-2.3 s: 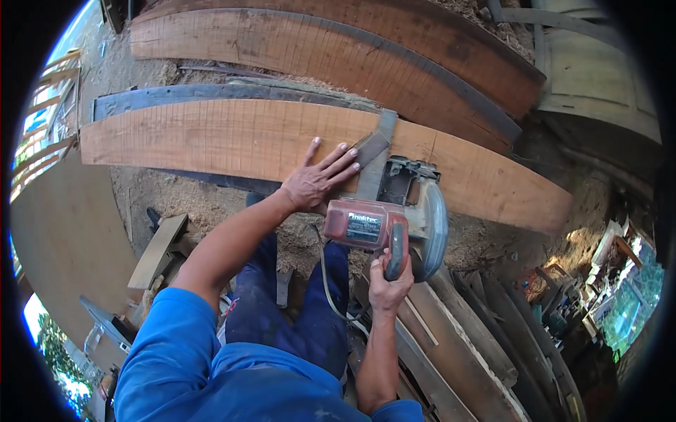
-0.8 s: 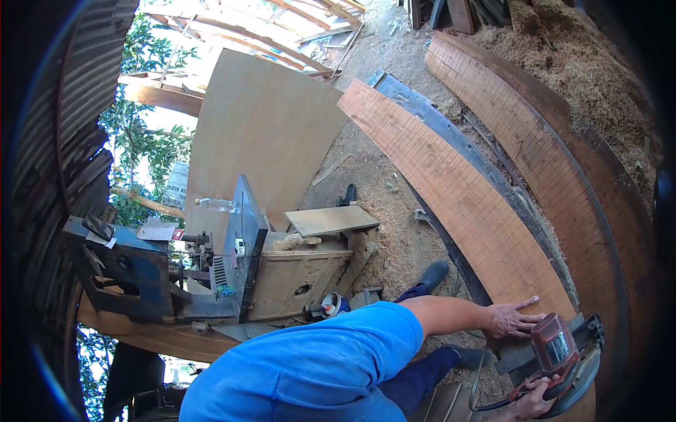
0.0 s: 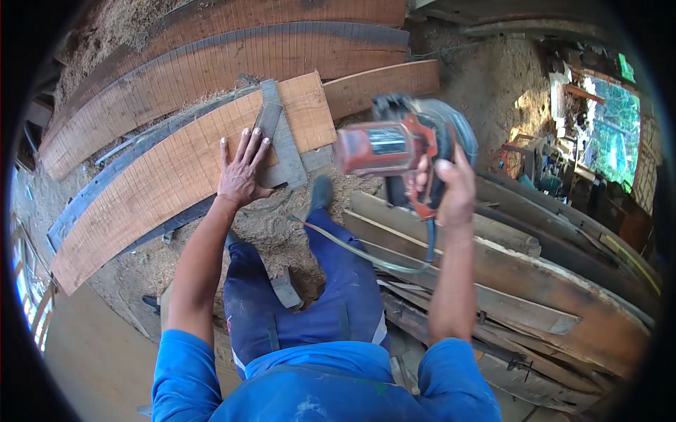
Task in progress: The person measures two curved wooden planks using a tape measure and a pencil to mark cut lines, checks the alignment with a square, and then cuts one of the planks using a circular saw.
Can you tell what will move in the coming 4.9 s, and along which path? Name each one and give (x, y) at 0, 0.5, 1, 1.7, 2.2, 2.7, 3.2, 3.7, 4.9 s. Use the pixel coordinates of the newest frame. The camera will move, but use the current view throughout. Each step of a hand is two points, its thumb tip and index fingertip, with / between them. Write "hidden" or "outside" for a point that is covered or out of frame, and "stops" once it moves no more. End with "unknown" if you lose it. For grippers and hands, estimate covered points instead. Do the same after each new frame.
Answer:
grey wooden try square: (278, 139) (251, 160) (262, 155) (303, 163) (283, 285) (285, 287) (285, 271) (291, 274) (281, 300)
light brown plank with saw marks: (185, 169) (185, 169) (185, 169) (185, 169) (185, 169) (185, 169) (185, 169) (185, 169) (175, 196)
left hand: (270, 197)/(265, 141) (256, 209)/(245, 156) (264, 213)/(257, 151) (310, 187)/(307, 173) (306, 306)/(289, 289) (314, 296)/(297, 291) (315, 277)/(302, 275) (312, 288)/(314, 276) (304, 315)/(278, 310)
right hand: (438, 161)/(427, 135) (387, 150)/(388, 148) (383, 134)/(383, 130) (366, 201)/(357, 189) (342, 211)/(335, 204) (350, 193)/(343, 189) (346, 184)/(338, 178) (346, 192)/(338, 184) (331, 122)/(338, 120)

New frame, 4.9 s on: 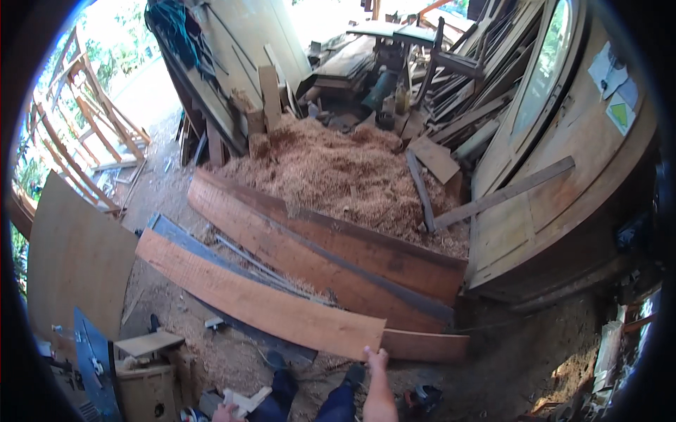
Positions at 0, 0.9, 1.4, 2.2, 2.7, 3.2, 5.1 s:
grey wooden try square: (245, 402) (256, 323) (279, 320) (286, 320) (288, 318) (287, 318) (274, 313)
light brown plank with saw marks: (254, 303) (299, 308) (294, 315) (305, 314) stops
left hand: (247, 420)/(236, 404) (237, 348)/(247, 323) (266, 346)/(273, 324) (268, 345)/(274, 332) (271, 345)/(275, 321) (270, 344)/(273, 320) (254, 339)/(266, 319)
right hand: (368, 346)/(374, 348) (376, 342)/(372, 340) (388, 341)/(391, 339) (294, 346)/(302, 337) (291, 339)/(298, 325) (291, 342)/(297, 329) unknown

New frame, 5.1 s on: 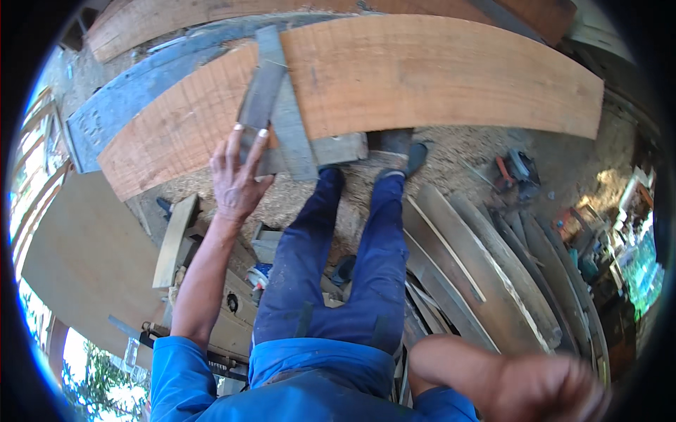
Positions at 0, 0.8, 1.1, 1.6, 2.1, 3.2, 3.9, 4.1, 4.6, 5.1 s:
red and grey circular saw: (518, 172) (518, 172) (518, 172) (518, 172) (518, 172) hidden (440, 260) (428, 277) (414, 248) (422, 246)
grey wooden try square: (277, 111) (384, 112) (370, 113) (374, 117) (366, 117) (330, 119) (371, 112) (373, 109) (369, 109) (366, 109)
light brown plank with saw marks: (343, 76) (432, 92) (425, 93) (423, 96) (422, 101) (412, 91) stops
left hand: (267, 179)/(267, 134) (356, 180)/(380, 127) (345, 181)/(370, 138) (334, 177)/(359, 138) (320, 173)/(352, 128) (311, 184)/(334, 134) (329, 168)/(357, 125) (327, 164)/(358, 123) (328, 164)/(355, 124) (323, 164)/(348, 127)

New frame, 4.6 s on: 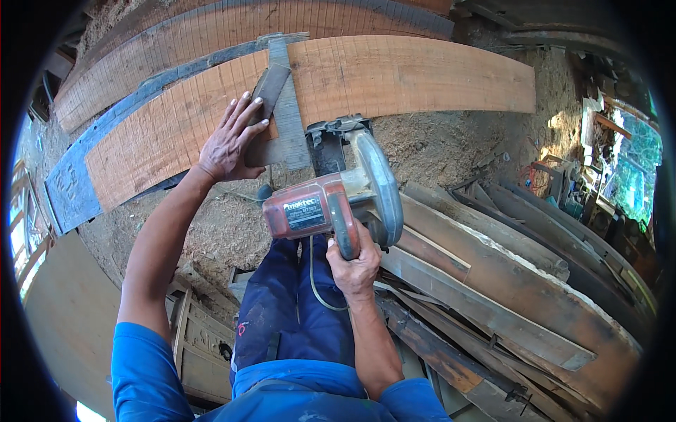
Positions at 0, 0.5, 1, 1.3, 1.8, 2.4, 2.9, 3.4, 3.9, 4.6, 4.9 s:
red and grey circular saw: (338, 198) (350, 186) (354, 184) (358, 186) (337, 181) (331, 157) (327, 139) (321, 124) (313, 99) (304, 74) (298, 63)
grey wooden try square: (278, 109) (275, 110) (273, 109) (273, 110) (276, 108) (275, 109) (276, 105) (276, 101) (277, 95) (277, 86) (278, 83)

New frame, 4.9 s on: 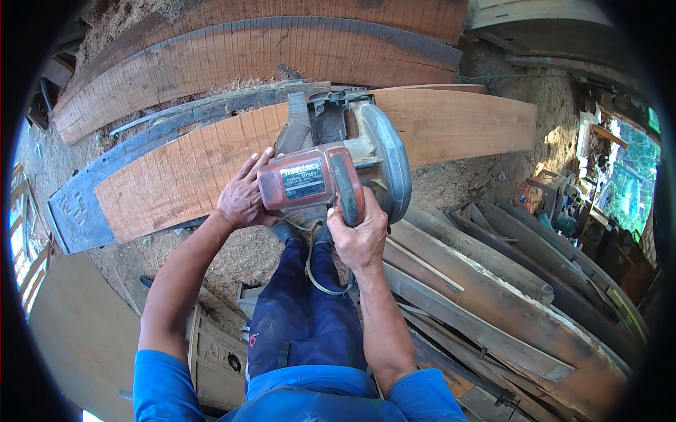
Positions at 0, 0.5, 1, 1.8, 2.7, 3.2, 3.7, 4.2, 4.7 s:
red and grey circular saw: (338, 165) (334, 150) (340, 123) (469, 178) (460, 171) (456, 168) (449, 176) stops
grey wooden try square: (295, 129) (294, 115) (297, 197) (313, 170) (355, 117) (354, 107) (296, 198) (163, 308) (93, 236)
light brown plank with saw marks: (209, 164) (209, 164) (209, 164) (209, 164) (241, 161) (242, 166) (207, 184) (194, 168) (212, 165)
left hand: (280, 222)/(287, 168) (278, 225)/(284, 172) (272, 225)/(278, 170) (275, 221)/(281, 160) (286, 191)/(268, 182) (281, 201)/(278, 174) (300, 196)/(293, 162) (206, 280)/(178, 276) (96, 249)/(98, 245)
right hand: (337, 208)/(341, 202) (332, 192)/(338, 178) (324, 161)/(332, 147) (484, 169)/(477, 145) (435, 171)/(435, 168) (432, 165)/(430, 161) (399, 133)/(398, 125) (341, 96)/(357, 73) (351, 126)/(353, 125)

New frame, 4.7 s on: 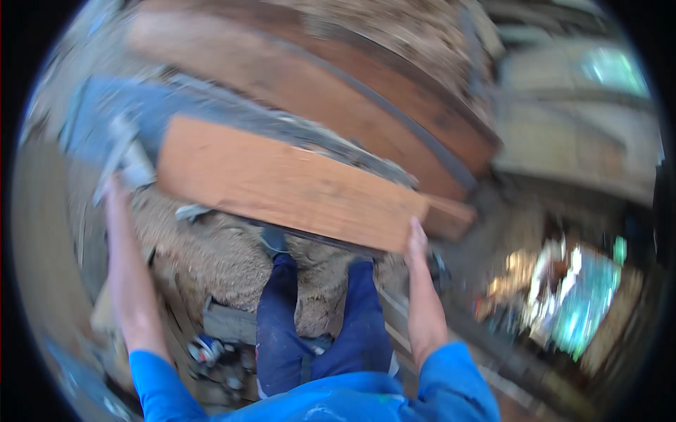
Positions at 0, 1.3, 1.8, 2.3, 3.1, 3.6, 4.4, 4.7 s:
grey wooden try square: (125, 156) (128, 140) stops
light brown plank with saw marks: (290, 185) (356, 231) (400, 236) (416, 220) (424, 217) (438, 234) (412, 197) (283, 180)
short brown plank offcut: (465, 212) (465, 212) (465, 212) (465, 212) (429, 230) (454, 261) (498, 262) (256, 191)
short brown plank offcut: (449, 218) (449, 218) (449, 218) (449, 218) (435, 225) (458, 254) (486, 295) (230, 229)
left hand: (104, 169)/(108, 167) (237, 204)/(198, 198) (373, 245)/(358, 242) (390, 218)/(382, 209) (358, 344)/(350, 337) (355, 340)/(346, 338) (231, 321)/(224, 311) (216, 337)/(211, 329)
right hand: (408, 216)/(403, 214) (437, 266)/(425, 263) (437, 250)/(424, 243) (434, 234)/(424, 237) (430, 230)/(426, 230) (461, 240)/(455, 240) (437, 239)/(463, 219) (312, 213)/(349, 173)

